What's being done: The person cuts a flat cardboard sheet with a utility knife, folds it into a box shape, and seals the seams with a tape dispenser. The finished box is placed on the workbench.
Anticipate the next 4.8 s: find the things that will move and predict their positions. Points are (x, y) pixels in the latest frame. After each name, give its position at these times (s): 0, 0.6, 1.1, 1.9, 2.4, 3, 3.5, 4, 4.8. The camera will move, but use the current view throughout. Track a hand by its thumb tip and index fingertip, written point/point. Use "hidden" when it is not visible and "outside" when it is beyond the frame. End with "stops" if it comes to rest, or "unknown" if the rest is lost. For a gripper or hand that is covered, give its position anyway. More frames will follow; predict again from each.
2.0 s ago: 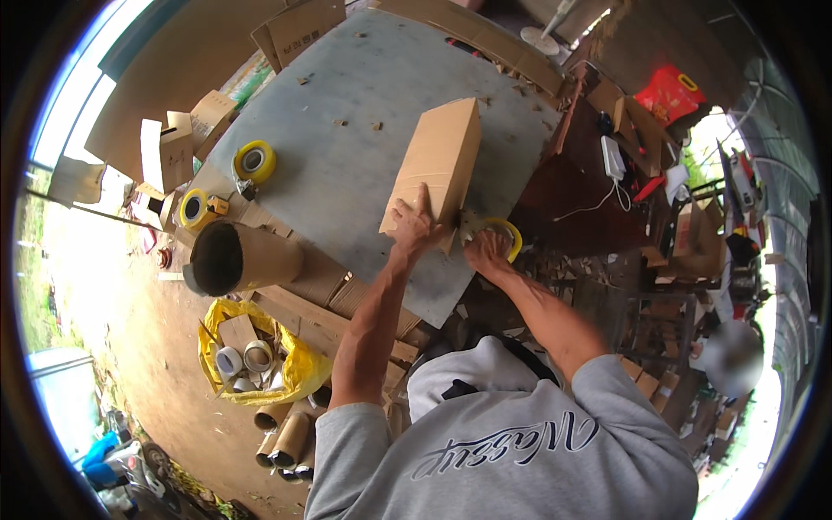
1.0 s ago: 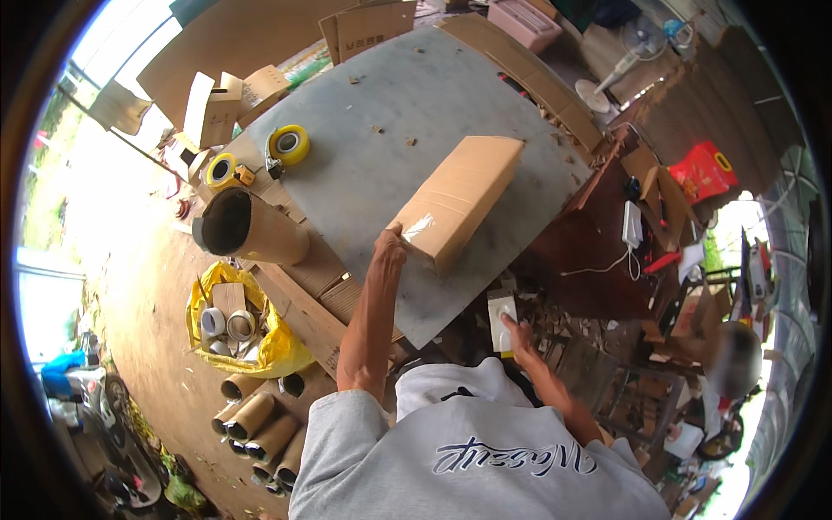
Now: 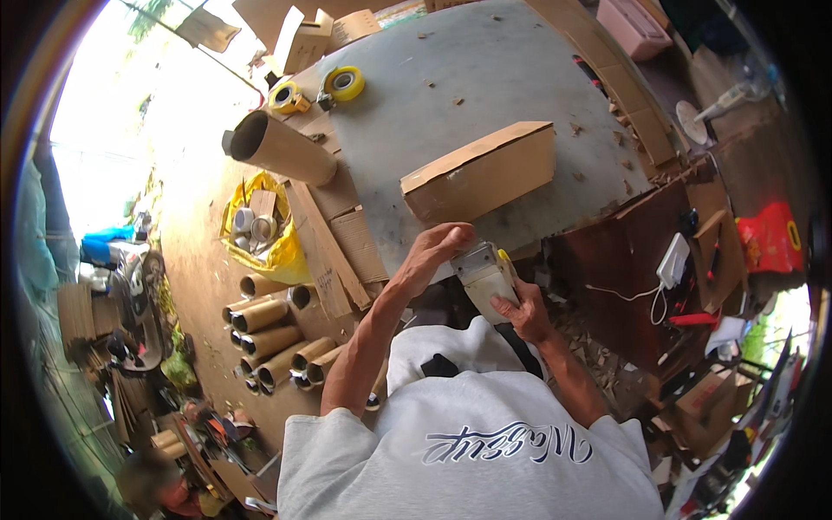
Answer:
white tape dispenser with yellow roll: (487, 281) (445, 245) (444, 233) (442, 232) (449, 256) (470, 298) (467, 300) (466, 291) (455, 271)
left hand: (461, 234)/(466, 232) (425, 197)/(423, 200) (418, 175)/(419, 174) (409, 222)/(429, 181) (419, 222)/(424, 174) (420, 207)/(423, 168) (461, 168)/(456, 155) (458, 157)/(452, 149) (449, 130)/(425, 145)
right hand: (493, 299)/(491, 288) (449, 249)/(454, 261) (447, 232)/(448, 249) (448, 230)/(449, 248) (455, 252)/(455, 264) (475, 295)/(471, 304) (473, 298)/(470, 307) (471, 289)/(466, 296) (461, 269)/(455, 271)

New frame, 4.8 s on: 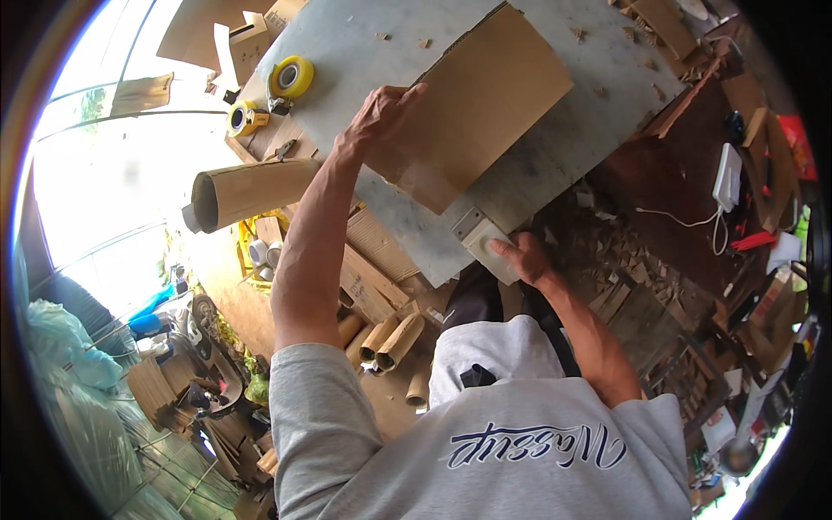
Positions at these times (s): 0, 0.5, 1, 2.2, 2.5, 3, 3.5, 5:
long brown cardboard box: (465, 108) (447, 92) (429, 84) (507, 139) (503, 137) (487, 128) (463, 105) (509, 141)
white tape dispenser with yellow roll: (489, 246) (456, 219) (409, 184) (503, 259) (522, 270) (511, 260) (481, 234) (530, 279)
left hand: (423, 86)/(403, 111) (395, 71)/(373, 99) (359, 86)/(357, 92) (477, 144)/(458, 121) (464, 134)/(448, 117) (442, 119)/(435, 117) (400, 90)/(390, 119) (463, 145)/(452, 137)
right hand: (494, 244)/(489, 243) (466, 220)/(461, 218) (415, 193)/(431, 201) (508, 255)/(506, 257) (529, 268)/(529, 273) (517, 258)/(518, 261) (488, 230)/(486, 229) (538, 282)/(533, 278)

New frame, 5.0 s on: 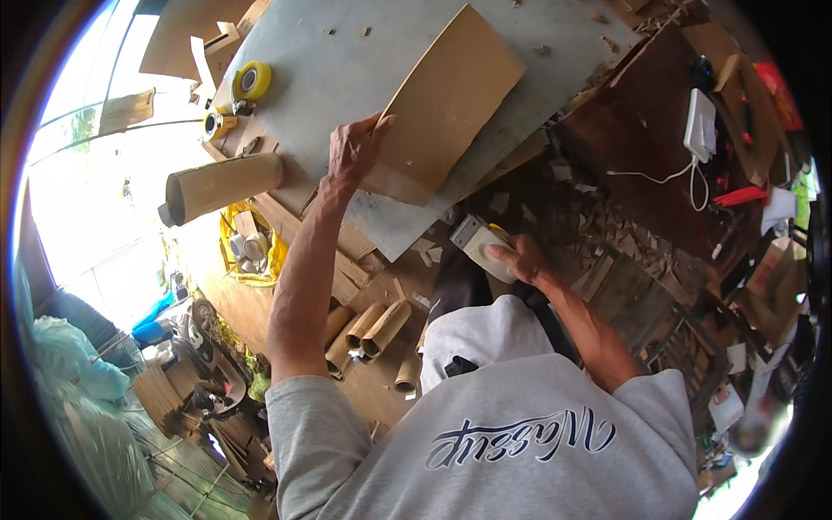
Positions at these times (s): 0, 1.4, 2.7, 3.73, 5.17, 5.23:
white tape dispenser with yellow roll: (485, 248) (419, 208) (460, 210) (545, 254) (655, 88) (653, 86)
left hand: (392, 119)/(386, 115) (382, 124)/(381, 120) (411, 195)/(429, 167) (422, 258)/(428, 237) (396, 162)/(377, 124) (390, 161)/(373, 123)
right hand: (491, 250)/(490, 248) (415, 204)/(432, 207) (445, 205)/(463, 204) (540, 242)/(555, 256) (637, 78)/(652, 93) (639, 78)/(653, 94)

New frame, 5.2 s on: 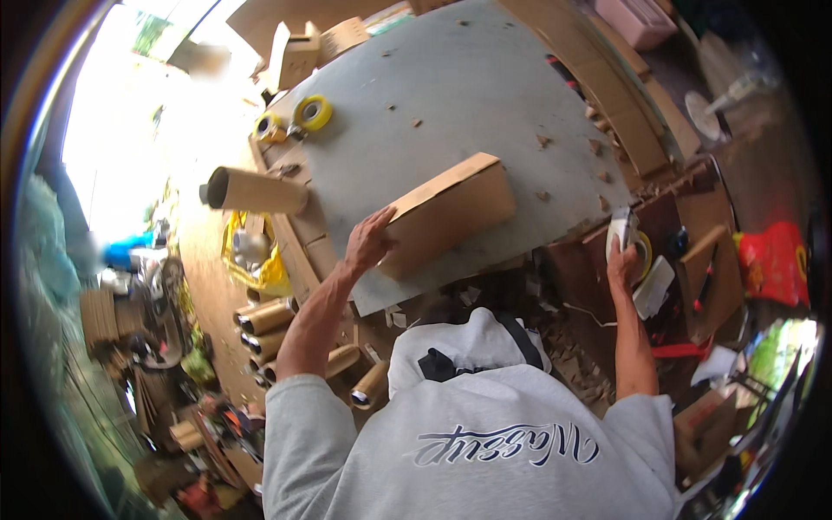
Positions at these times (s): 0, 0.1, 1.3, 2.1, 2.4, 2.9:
long brown cardboard box: (446, 214) (442, 216) (415, 212) (429, 213) stops
white tape dispenser with yellow roll: (628, 247) (626, 246) (457, 289) (446, 264) (453, 260) (455, 256)
left hand: (396, 244)/(393, 210) (391, 241)/(391, 207) (441, 249)/(445, 261) (428, 196)/(426, 194) (431, 197)/(426, 201) (431, 197)/(434, 186)
right hand: (615, 236)/(625, 250) (615, 238)/(624, 251) (457, 303)/(470, 301) (450, 262)/(454, 277) (454, 257)/(459, 272) (458, 256)/(457, 262)

